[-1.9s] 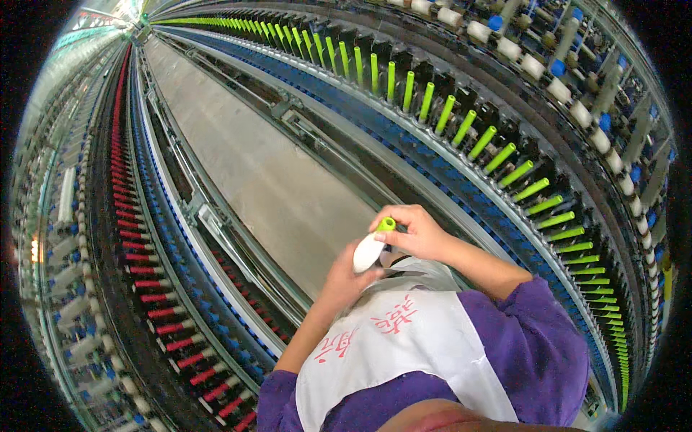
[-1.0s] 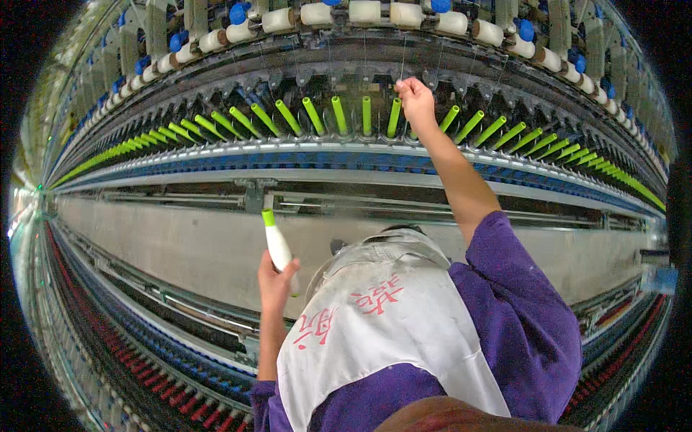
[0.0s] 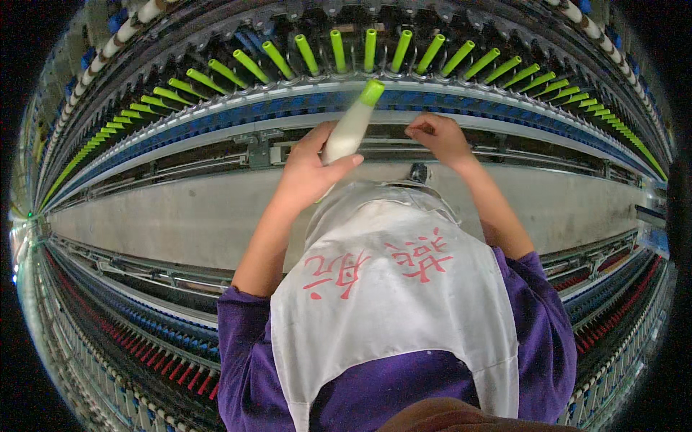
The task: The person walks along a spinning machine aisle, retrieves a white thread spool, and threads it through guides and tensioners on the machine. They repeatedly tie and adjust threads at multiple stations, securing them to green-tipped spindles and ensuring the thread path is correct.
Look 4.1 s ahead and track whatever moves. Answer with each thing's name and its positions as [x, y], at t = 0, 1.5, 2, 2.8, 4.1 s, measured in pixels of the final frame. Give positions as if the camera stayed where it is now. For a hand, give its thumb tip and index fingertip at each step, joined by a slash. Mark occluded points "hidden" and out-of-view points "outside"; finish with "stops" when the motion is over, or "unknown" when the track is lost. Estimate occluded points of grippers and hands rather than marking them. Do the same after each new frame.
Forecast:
white thread spool with green tip: [348, 132] [349, 145] [354, 132] [361, 117] [540, 223]
left hand: [356, 162]/[342, 133] [360, 163]/[350, 145] [364, 152]/[355, 134] [376, 133]/[366, 111] [473, 150]/[474, 147]
right hand: [413, 136]/[416, 133] [420, 84]/[423, 84] [397, 137]/[397, 131] [387, 107]/[387, 108] [438, 153]/[422, 133]

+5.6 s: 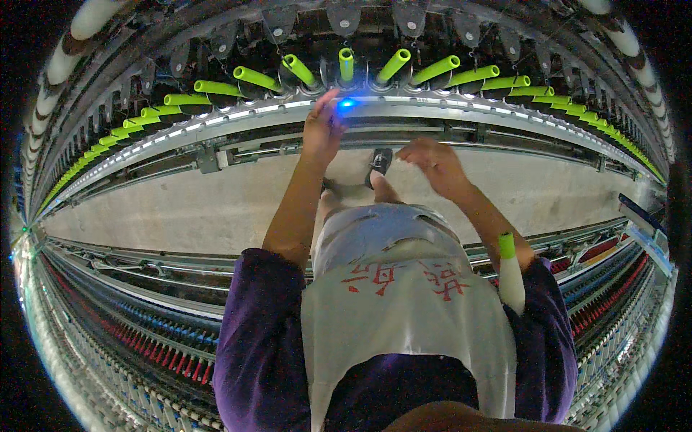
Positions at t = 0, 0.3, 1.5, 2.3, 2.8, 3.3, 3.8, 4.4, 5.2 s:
white thread spool with green tip: [510, 278] [509, 283] [497, 300] [476, 350] [470, 302] [460, 312] [432, 280] [320, 222] [123, 258]
left hand: [336, 106]/[339, 93] [349, 94]/[339, 73] [353, 103]/[345, 80] [357, 113]/[351, 94] [373, 229]/[387, 198] [233, 392]/[269, 396] [250, 334]/[257, 333] [194, 303]/[193, 297] [121, 313]/[122, 311]
right hand: [413, 156]/[405, 153] [396, 179]/[390, 175] [372, 159]/[369, 154] [435, 105]/[364, 134] [323, 123]/[337, 118] unknown

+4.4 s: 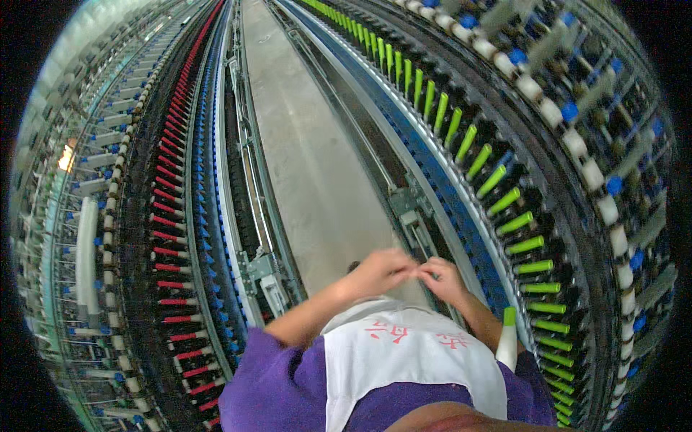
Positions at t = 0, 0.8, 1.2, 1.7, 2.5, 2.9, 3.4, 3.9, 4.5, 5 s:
white thread spool with green tip: [507, 341] [314, 127] [278, 68] [270, 48] [275, 8] [281, 4] [274, 22] [270, 35] [269, 37] [273, 33]
left hand: [414, 276]/[416, 272] [236, 116]/[237, 116] [226, 80]/[228, 81] [238, 36]/[239, 37] [268, 0]/[272, 1] [280, 2]/[282, 5] [258, 49]/[256, 52] [271, 32]/[270, 34] [269, 38]/[269, 39] [275, 32]/[275, 33]
right hand: [420, 274]/[421, 270] [257, 132]/[258, 134] [237, 82]/[237, 84] [246, 49]/[247, 50] [279, 2]/[280, 3] outside outside outside outside [289, 0]/[292, 1]

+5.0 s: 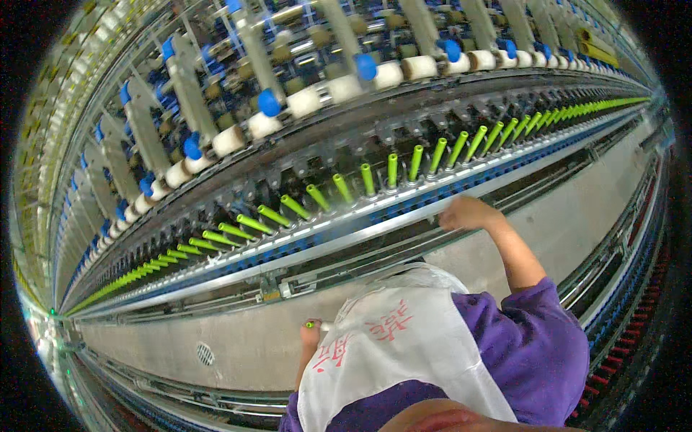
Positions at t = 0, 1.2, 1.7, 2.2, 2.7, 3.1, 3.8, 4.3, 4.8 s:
white thread spool with green tip: [321, 326] [319, 344] [317, 373] [261, 393] [251, 392] [231, 378] [237, 374] [239, 387] [203, 401]
left hand: [320, 321]/[320, 322] [315, 339]/[312, 344] [311, 370]/[311, 372] [263, 389]/[264, 390] [251, 386]/[254, 388] [233, 373]/[235, 375] [238, 372]/[236, 372] [235, 385]/[239, 387] [199, 400]/[204, 402]
right hand: [441, 199]/[442, 191] [417, 32]/[416, 33] outside [111, 172]/[117, 162] [114, 132]/[119, 128] [125, 174]/[128, 167] [144, 165]/[142, 161] [128, 129]/[131, 117] [65, 274]/[66, 264]

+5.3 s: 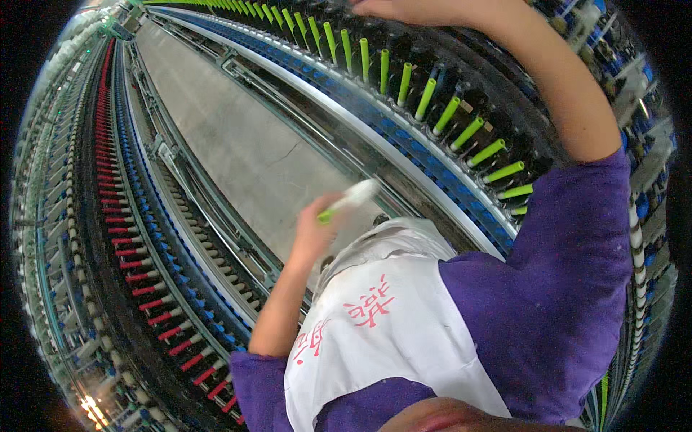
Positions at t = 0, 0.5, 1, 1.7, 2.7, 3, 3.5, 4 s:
white thread spool with green tip: [350, 200] [413, 219] [368, 176] [397, 282] [387, 200] [382, 199] [393, 160] [405, 266]
left hand: [348, 218]/[345, 207] [374, 90]/[385, 106] [337, 93]/[340, 95] [380, 115]/[389, 107] [367, 86]/[369, 88] [372, 92]/[374, 90] [379, 108]/[386, 98] [365, 105]/[366, 105]
right hand: [370, 13]/[382, 7] [361, 91]/[360, 85] [396, 108]/[389, 111] [456, 163]/[448, 162] [396, 112]/[394, 113] [373, 105]/[373, 106] [385, 108]/[381, 112] [455, 150]/[444, 151]

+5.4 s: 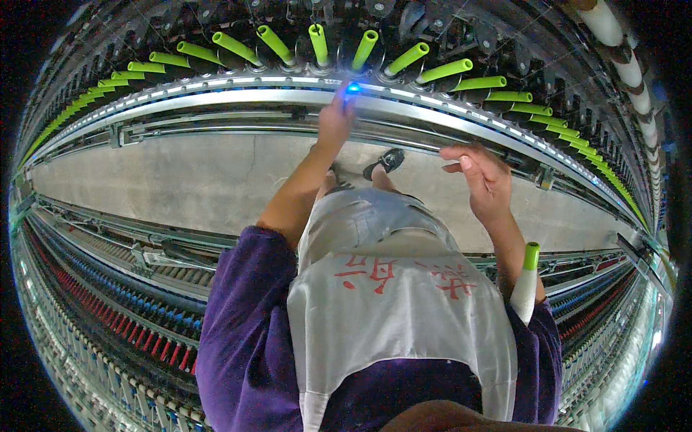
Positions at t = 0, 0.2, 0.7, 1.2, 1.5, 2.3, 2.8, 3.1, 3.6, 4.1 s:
white thread spool with green tip: [526, 286] [518, 289] [507, 294] [471, 290] outside [455, 335] [483, 355] [519, 354] [577, 321] [602, 287]
left hand: [352, 102]/[345, 82] [359, 91]/[350, 69] [363, 91]/[353, 68] [364, 139]/[369, 126] [277, 362]/[349, 368] [418, 303]/[428, 297] [524, 306]/[525, 303] [564, 300]/[564, 297] [603, 254]/[602, 252] [595, 199]/[593, 195]
right hand: [461, 155]/[444, 149] [436, 150]/[424, 147] [397, 145]/[402, 119] [374, 88]/[368, 92] [46, 231]/[121, 219] outside [510, 277]/[518, 267] [547, 295]/[557, 290] [597, 283]/[596, 279] [617, 229]/[615, 225]

